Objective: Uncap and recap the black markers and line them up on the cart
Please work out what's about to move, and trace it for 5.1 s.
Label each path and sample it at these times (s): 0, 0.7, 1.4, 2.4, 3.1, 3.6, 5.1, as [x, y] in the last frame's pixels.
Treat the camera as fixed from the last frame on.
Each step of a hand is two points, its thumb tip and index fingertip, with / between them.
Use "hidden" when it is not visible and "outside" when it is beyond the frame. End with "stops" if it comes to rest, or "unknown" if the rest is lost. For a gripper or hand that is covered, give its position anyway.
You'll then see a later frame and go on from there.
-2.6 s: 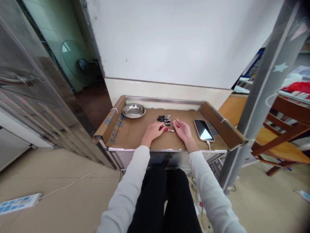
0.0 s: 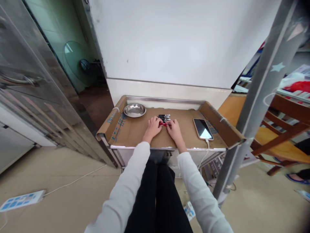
left hand: [161, 125]/[162, 124] [152, 122]/[152, 120] [156, 123]/[158, 120] [162, 127]/[163, 127] [162, 125]/[163, 125] [163, 124]/[164, 124] [163, 123]/[165, 121]
right hand: [168, 125]/[165, 124] [174, 127]/[172, 125] [175, 126]/[173, 124] [171, 126]/[169, 126] [169, 126]/[169, 126] [170, 124]/[168, 124] [175, 125]/[173, 124]

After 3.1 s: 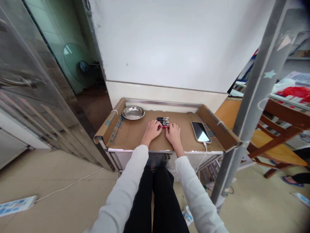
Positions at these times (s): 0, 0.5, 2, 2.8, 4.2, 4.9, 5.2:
red marker: [164, 127] [164, 127] [162, 125] [161, 124] [146, 121] stops
right hand: [168, 129]/[167, 129] [169, 127]/[167, 127] [173, 128]/[171, 127] [168, 129]/[167, 118] [170, 129]/[169, 127] stops

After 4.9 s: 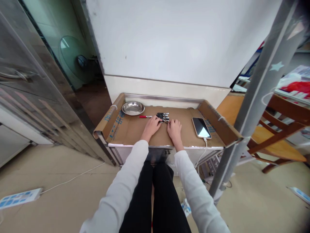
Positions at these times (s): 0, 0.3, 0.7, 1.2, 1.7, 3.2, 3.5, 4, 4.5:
black marker: [164, 121] [163, 122] [163, 122] [163, 122] [163, 121] [161, 122] [150, 118] [142, 119] [143, 118]
left hand: [160, 123]/[162, 122] [161, 124]/[162, 124] [161, 124]/[161, 123] [161, 124]/[162, 124] [162, 124]/[163, 123] [163, 123]/[163, 122] [154, 119]/[154, 118] [147, 118]/[149, 117] [160, 122]/[163, 120]
right hand: [170, 124]/[170, 124] [168, 124]/[167, 124] [168, 124]/[167, 124] [169, 124]/[167, 124] [168, 123]/[166, 123] [167, 124]/[165, 119] [168, 125]/[167, 117] [169, 125]/[168, 121] [169, 124]/[170, 123]

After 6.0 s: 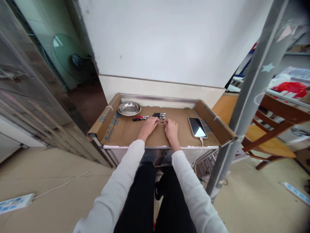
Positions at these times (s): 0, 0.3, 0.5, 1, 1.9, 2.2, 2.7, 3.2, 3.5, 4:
black marker: [159, 120] [160, 119] [160, 119] [159, 120] [162, 123] [162, 122] [155, 119] [142, 120] stops
left hand: [158, 123]/[160, 122] [159, 122]/[161, 121] [159, 122]/[161, 121] [159, 122]/[161, 121] [160, 125]/[160, 123] [160, 124]/[161, 122] [156, 121]/[158, 118] [146, 121]/[146, 119] [148, 120]/[150, 118] [156, 119]/[157, 118]
right hand: [166, 122]/[165, 123] [165, 122]/[163, 122] [166, 122]/[165, 122] [162, 123]/[160, 122] [172, 123]/[170, 123] [173, 123]/[171, 123] [163, 125]/[164, 114] [163, 124]/[164, 118] [163, 123]/[163, 119] [165, 123]/[166, 122]

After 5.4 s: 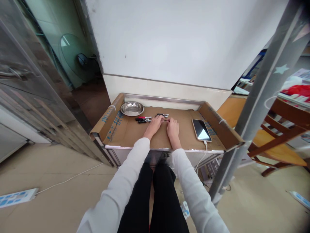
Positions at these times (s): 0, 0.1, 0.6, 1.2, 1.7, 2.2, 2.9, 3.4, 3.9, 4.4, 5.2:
black marker: [162, 119] [162, 119] [162, 118] [161, 118] [160, 118] [162, 122] [162, 119] [161, 118] [146, 122] [142, 124] [142, 124]
left hand: [162, 122]/[165, 121] [162, 121]/[165, 120] [162, 118]/[164, 118] [163, 119]/[166, 118] [161, 120]/[162, 116] [163, 123]/[163, 122] [163, 121]/[163, 120] [163, 120]/[163, 117] [148, 124]/[149, 122] [152, 122]/[154, 119] [159, 119]/[159, 118]
right hand: [170, 123]/[167, 122] [170, 123]/[167, 122] [167, 122]/[164, 121] [165, 122]/[163, 120] [169, 121]/[166, 121] [174, 122]/[172, 121] [170, 120]/[167, 120] [168, 124]/[169, 113] [167, 124]/[166, 117] [167, 122]/[165, 118] [167, 122]/[166, 120]

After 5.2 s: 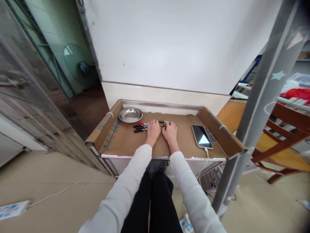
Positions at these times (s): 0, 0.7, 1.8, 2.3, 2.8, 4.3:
black marker: [162, 122] [162, 124] [161, 122] [162, 122] [162, 126] [145, 131]
left hand: [158, 125]/[157, 124] [159, 126]/[162, 124] [162, 127]/[165, 122] [164, 128]/[166, 121] [162, 127]/[163, 125] [147, 133]/[147, 132]

